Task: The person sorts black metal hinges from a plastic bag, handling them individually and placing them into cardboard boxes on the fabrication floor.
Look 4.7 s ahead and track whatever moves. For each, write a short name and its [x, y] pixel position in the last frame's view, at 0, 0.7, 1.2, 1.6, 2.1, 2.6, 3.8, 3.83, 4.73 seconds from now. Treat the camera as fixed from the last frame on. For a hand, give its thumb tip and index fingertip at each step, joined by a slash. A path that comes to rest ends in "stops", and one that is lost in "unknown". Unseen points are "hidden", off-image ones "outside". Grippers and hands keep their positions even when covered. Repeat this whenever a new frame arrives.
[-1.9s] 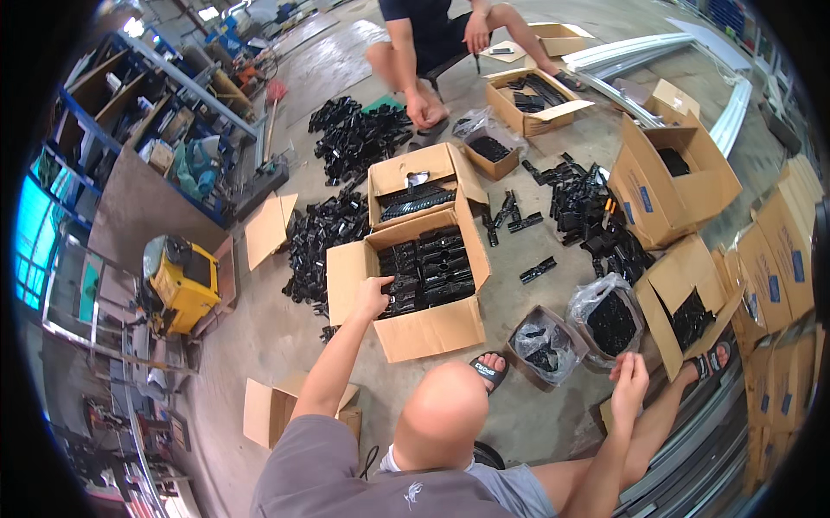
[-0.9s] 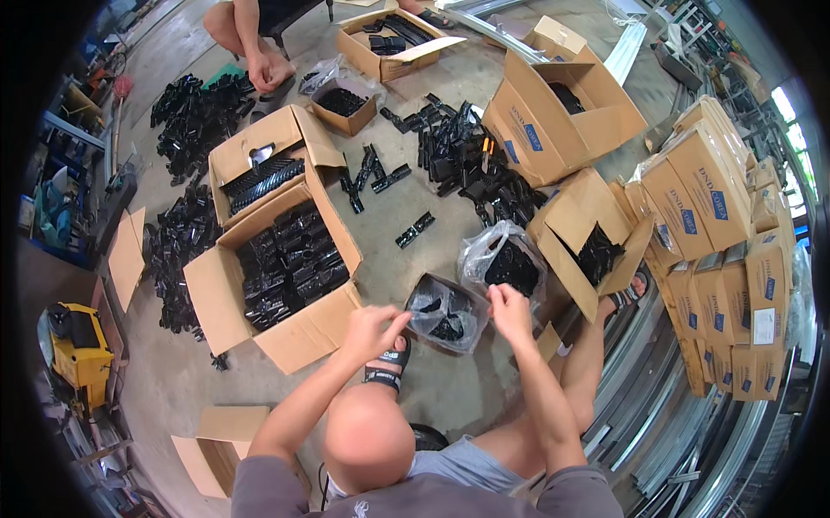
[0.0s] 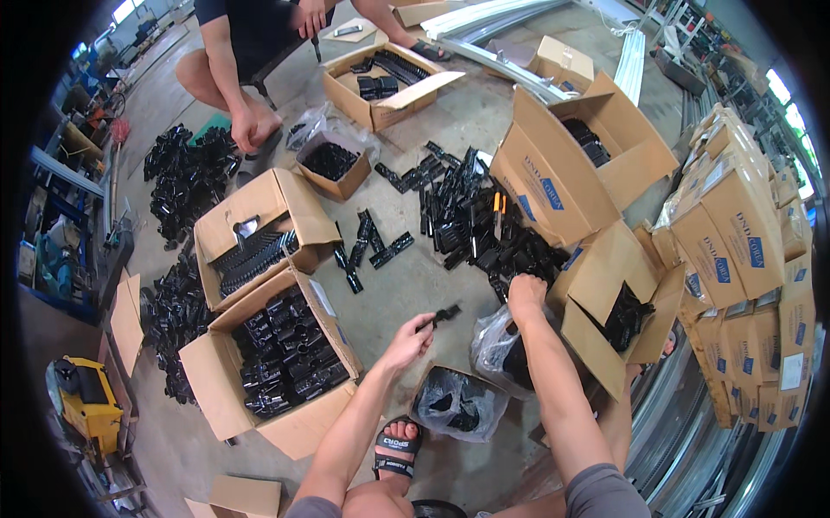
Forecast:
black metal hinge half: [438, 319] [500, 364] [549, 440] [556, 452] [551, 457] [541, 458] [548, 466] [551, 467] [530, 458]
black metal hinge half: hidden [524, 355] [536, 432] [539, 438] [537, 437] [528, 436] [535, 452] [537, 453] [515, 442]
left hand: [433, 328]/[434, 316] [478, 376]/[490, 349] [515, 407]/[531, 394] [536, 434]/[538, 405] [542, 446]/[540, 408] [537, 451]/[536, 417] [510, 476]/[532, 433] [513, 478]/[540, 430] [472, 458]/[528, 420]
right hand: [519, 286]/[522, 284] [520, 404]/[503, 389] [540, 467]/[549, 440] [536, 475]/[537, 446] [526, 473]/[531, 444] [508, 470]/[519, 439] [563, 436]/[566, 411] [565, 434]/[567, 410] [550, 350]/[543, 351]

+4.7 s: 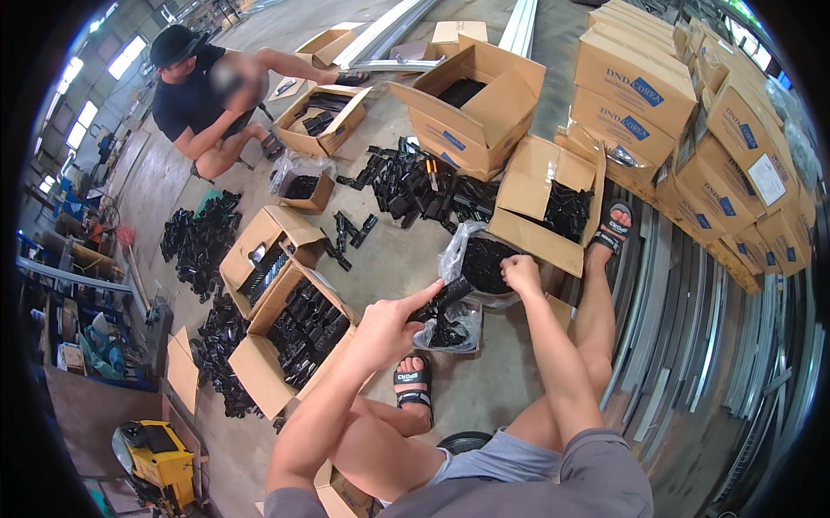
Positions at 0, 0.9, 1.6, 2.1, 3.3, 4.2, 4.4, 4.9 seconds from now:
black metal hinge half: [441, 300] [431, 292] [429, 293] [434, 293] [450, 293] [419, 272] [410, 274] [421, 267]
black metal hinge half: [444, 304] [434, 296] [432, 297] [437, 297] [453, 296] [423, 273] [415, 276] [425, 268]
left hand: [418, 328]/[442, 281] [409, 317]/[426, 268] [406, 315]/[420, 264] [413, 317]/[425, 269] [433, 328]/[444, 280] [410, 303]/[404, 253] [405, 303]/[398, 253] [417, 299]/[404, 248]
right hand: [506, 259]/[503, 263] [494, 273]/[496, 269] [440, 283]/[440, 277] [451, 288]/[447, 280] [473, 272]/[466, 268] [444, 337]/[444, 334] [441, 333]/[442, 328] [452, 269]/[453, 258]

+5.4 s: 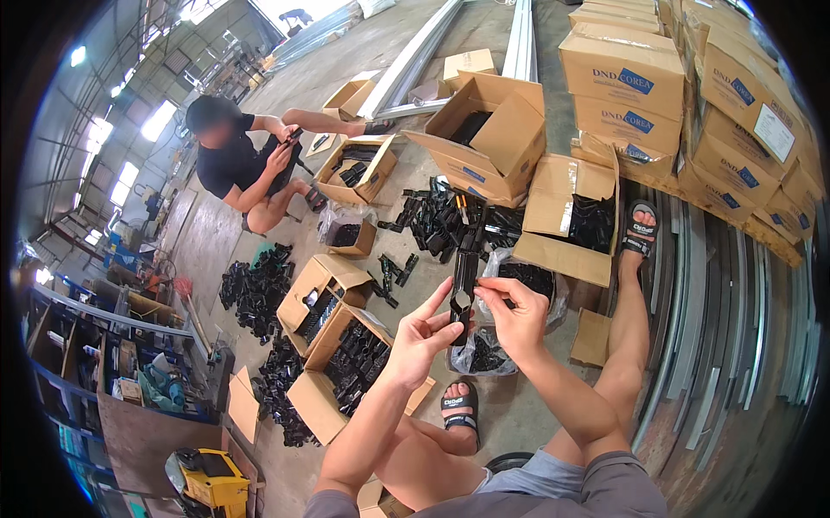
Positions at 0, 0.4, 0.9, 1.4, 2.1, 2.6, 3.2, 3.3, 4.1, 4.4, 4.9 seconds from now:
black metal hinge half: [463, 298] [465, 298] [467, 300] [470, 299] [478, 301] [481, 304] [473, 322] [476, 317] [473, 332] [481, 330] [486, 327]
black metal hinge half: [467, 299] [469, 299] [471, 301] [476, 301] [483, 303] [487, 306] [476, 327] [479, 322] [478, 334] [485, 332] [491, 329]
left hand: [460, 327]/[447, 279] [463, 328]/[450, 279] [464, 329]/[453, 282] [468, 333]/[459, 284] [474, 337]/[466, 287] [476, 341]/[472, 291] [447, 340]/[478, 317] [449, 330]/[467, 302] [482, 349]/[475, 344] [487, 358]/[478, 339] [483, 359]/[485, 327]
right hand: [481, 289]/[484, 280] [486, 290]/[486, 280] [490, 290]/[489, 282] [490, 287]/[493, 289] [500, 296]/[497, 298] [502, 296]/[497, 306] [490, 312]/[489, 320] [491, 309]/[490, 313] [484, 316]/[481, 301] [489, 322]/[489, 308] [494, 314]/[493, 301]

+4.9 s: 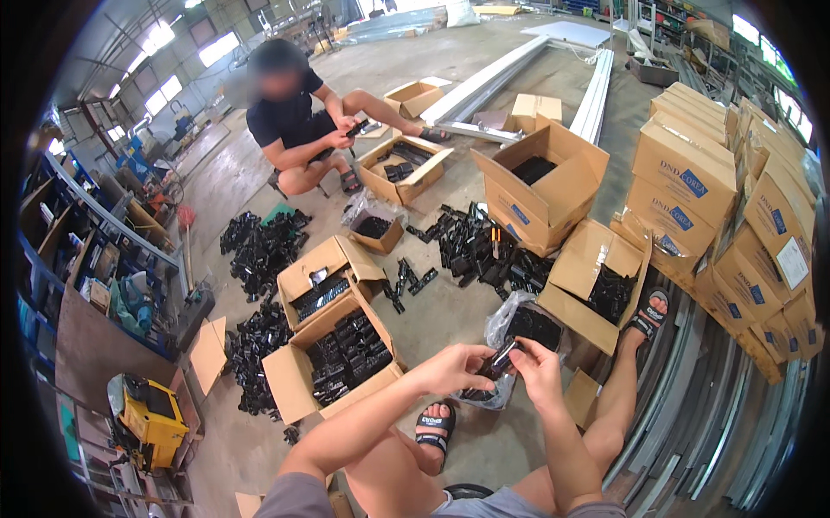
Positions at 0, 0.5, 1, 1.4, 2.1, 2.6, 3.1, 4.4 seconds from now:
black metal hinge half: [498, 360] [479, 343] [464, 327] [465, 339] [475, 360] [484, 357] [481, 340] [486, 342]
black metal hinge half: [502, 363] [484, 346] [470, 328] [468, 342] [477, 363] [486, 361] [486, 344] [489, 346]
left hand: [488, 388]/[495, 359] [475, 370]/[482, 344] [468, 351]/[468, 326] [455, 353]/[462, 329] [456, 369]/[467, 354] [463, 372]/[478, 339] [469, 361]/[482, 324] [477, 364]/[490, 328]
right hand: [510, 350]/[509, 338] [531, 308]/[522, 311] [518, 343]/[523, 338] [521, 333]/[527, 331] [481, 358]/[480, 352] [505, 345]/[513, 323] [505, 335]/[508, 318] [512, 333]/[514, 319]

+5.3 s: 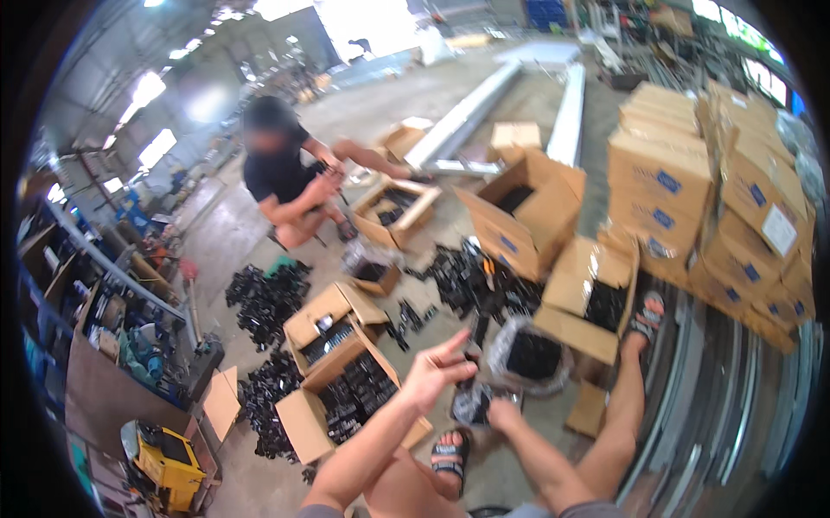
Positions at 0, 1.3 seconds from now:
right hand: [491, 412]/[494, 411] [501, 351]/[498, 348]

